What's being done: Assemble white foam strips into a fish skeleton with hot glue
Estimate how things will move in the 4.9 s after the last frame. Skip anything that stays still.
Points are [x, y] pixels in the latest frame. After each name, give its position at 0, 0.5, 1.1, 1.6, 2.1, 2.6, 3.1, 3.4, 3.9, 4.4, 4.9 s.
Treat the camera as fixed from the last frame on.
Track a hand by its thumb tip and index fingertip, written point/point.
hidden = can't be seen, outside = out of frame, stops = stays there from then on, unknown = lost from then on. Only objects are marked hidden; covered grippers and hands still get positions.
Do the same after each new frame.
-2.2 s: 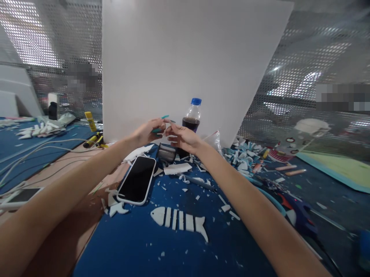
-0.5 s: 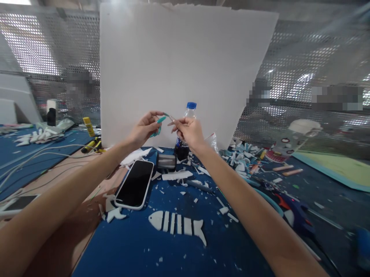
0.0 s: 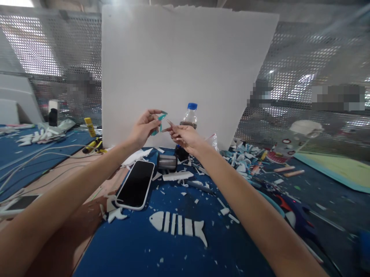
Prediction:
left hand: [163, 119]/[162, 114] [158, 116]/[156, 111] [163, 118]/[160, 113] [161, 118]/[160, 112] [163, 124]/[164, 116] [165, 119]/[157, 123] [166, 120]/[166, 124] [162, 112]/[160, 122] [146, 91]/[144, 105] [130, 82]/[133, 96] [128, 87]/[126, 99]
right hand: [168, 123]/[166, 129] [173, 120]/[173, 122] [172, 117]/[176, 125] [167, 123]/[165, 126] [161, 127]/[163, 134] [166, 122]/[162, 122] [166, 122]/[162, 123] [168, 121]/[164, 122] [167, 124]/[165, 124] [163, 124]/[161, 127] [163, 124]/[158, 127]

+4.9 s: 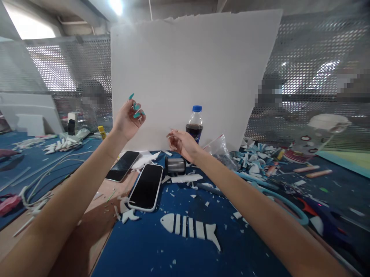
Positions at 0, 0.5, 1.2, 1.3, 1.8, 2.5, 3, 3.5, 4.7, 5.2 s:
left hand: [136, 97]/[134, 108] [142, 101]/[136, 113] [159, 134]/[159, 131] [159, 123]/[154, 129] [158, 113]/[154, 123] [161, 118]/[159, 125] unknown
right hand: [169, 129]/[164, 132] [171, 130]/[168, 129] [171, 130]/[167, 132] [169, 130]/[163, 139] [175, 122]/[168, 134] [167, 129]/[166, 145] [170, 129]/[165, 131] [171, 127]/[167, 128] [180, 121]/[178, 126] [181, 122]/[175, 126]

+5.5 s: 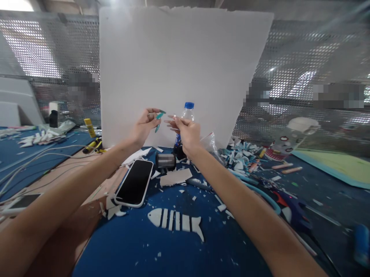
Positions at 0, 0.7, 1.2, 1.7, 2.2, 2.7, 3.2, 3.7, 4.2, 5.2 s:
left hand: [159, 119]/[159, 112] [158, 117]/[158, 111] [155, 117]/[153, 111] [160, 119]/[160, 116] [163, 118]/[154, 125] [161, 113]/[156, 124] [152, 107]/[149, 119] [150, 106]/[149, 113] [142, 102]/[138, 108] [136, 98]/[131, 104]
right hand: [174, 115]/[170, 118] [170, 113]/[169, 120] [165, 116]/[165, 126] [164, 119]/[166, 127] [163, 122]/[164, 129] [162, 120]/[166, 129] [159, 139]/[162, 139] [161, 141]/[164, 141] [165, 145]/[166, 142] [168, 146]/[168, 134]

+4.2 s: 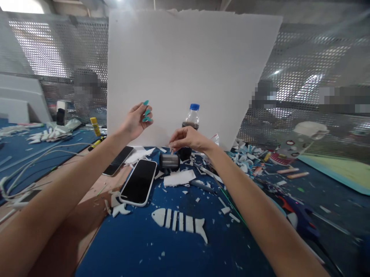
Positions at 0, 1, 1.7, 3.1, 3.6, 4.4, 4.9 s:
left hand: [148, 103]/[145, 109] [143, 99]/[139, 104] [145, 101]/[141, 106] [149, 115]/[140, 111] [146, 110]/[139, 108] [145, 106]/[142, 107] [157, 109]/[152, 120]
right hand: [171, 146]/[171, 143] [174, 147]/[173, 135] [175, 148]/[175, 134] [183, 151]/[177, 138] [182, 154]/[178, 148] [180, 149]/[179, 149] [179, 147]/[180, 148]

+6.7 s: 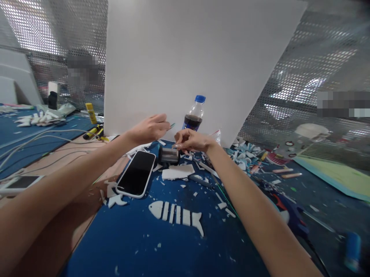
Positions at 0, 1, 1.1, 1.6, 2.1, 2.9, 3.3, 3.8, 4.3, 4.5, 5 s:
left hand: [170, 130]/[157, 136] [175, 114]/[155, 123] [174, 108]/[152, 119] [173, 104]/[149, 118] [172, 104]/[149, 118] [174, 103]/[153, 119] [175, 115]/[166, 124] [171, 108]/[166, 117] [164, 94]/[166, 102] [167, 95]/[169, 105] [171, 100]/[173, 113]
right hand: [175, 144]/[169, 143] [196, 102]/[163, 131] [205, 96]/[165, 128] [213, 92]/[172, 129] [209, 93]/[166, 127] [182, 113]/[167, 130] [188, 103]/[176, 105] [177, 109]/[167, 116] [174, 108]/[173, 124] [179, 105]/[176, 120] [174, 110]/[174, 122]

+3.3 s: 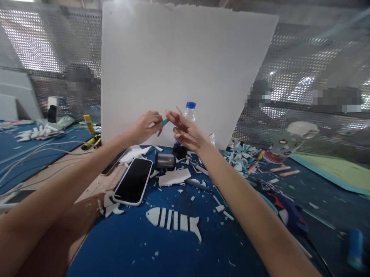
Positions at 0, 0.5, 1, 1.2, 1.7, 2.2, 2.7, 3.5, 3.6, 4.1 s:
left hand: [167, 122]/[160, 131] [163, 116]/[158, 124] [155, 103]/[157, 110] [157, 104]/[161, 113] [162, 109]/[165, 120] [160, 120]/[157, 112] [160, 119]/[160, 110] [156, 117]/[158, 108] stops
right hand: [179, 110]/[166, 112] [168, 116]/[159, 123] [165, 116]/[165, 130] [170, 112]/[168, 127] [166, 117]/[166, 128] [174, 117]/[169, 122] [171, 118]/[168, 117] [165, 125]/[161, 126] [165, 126]/[162, 127] [165, 128]/[162, 129]

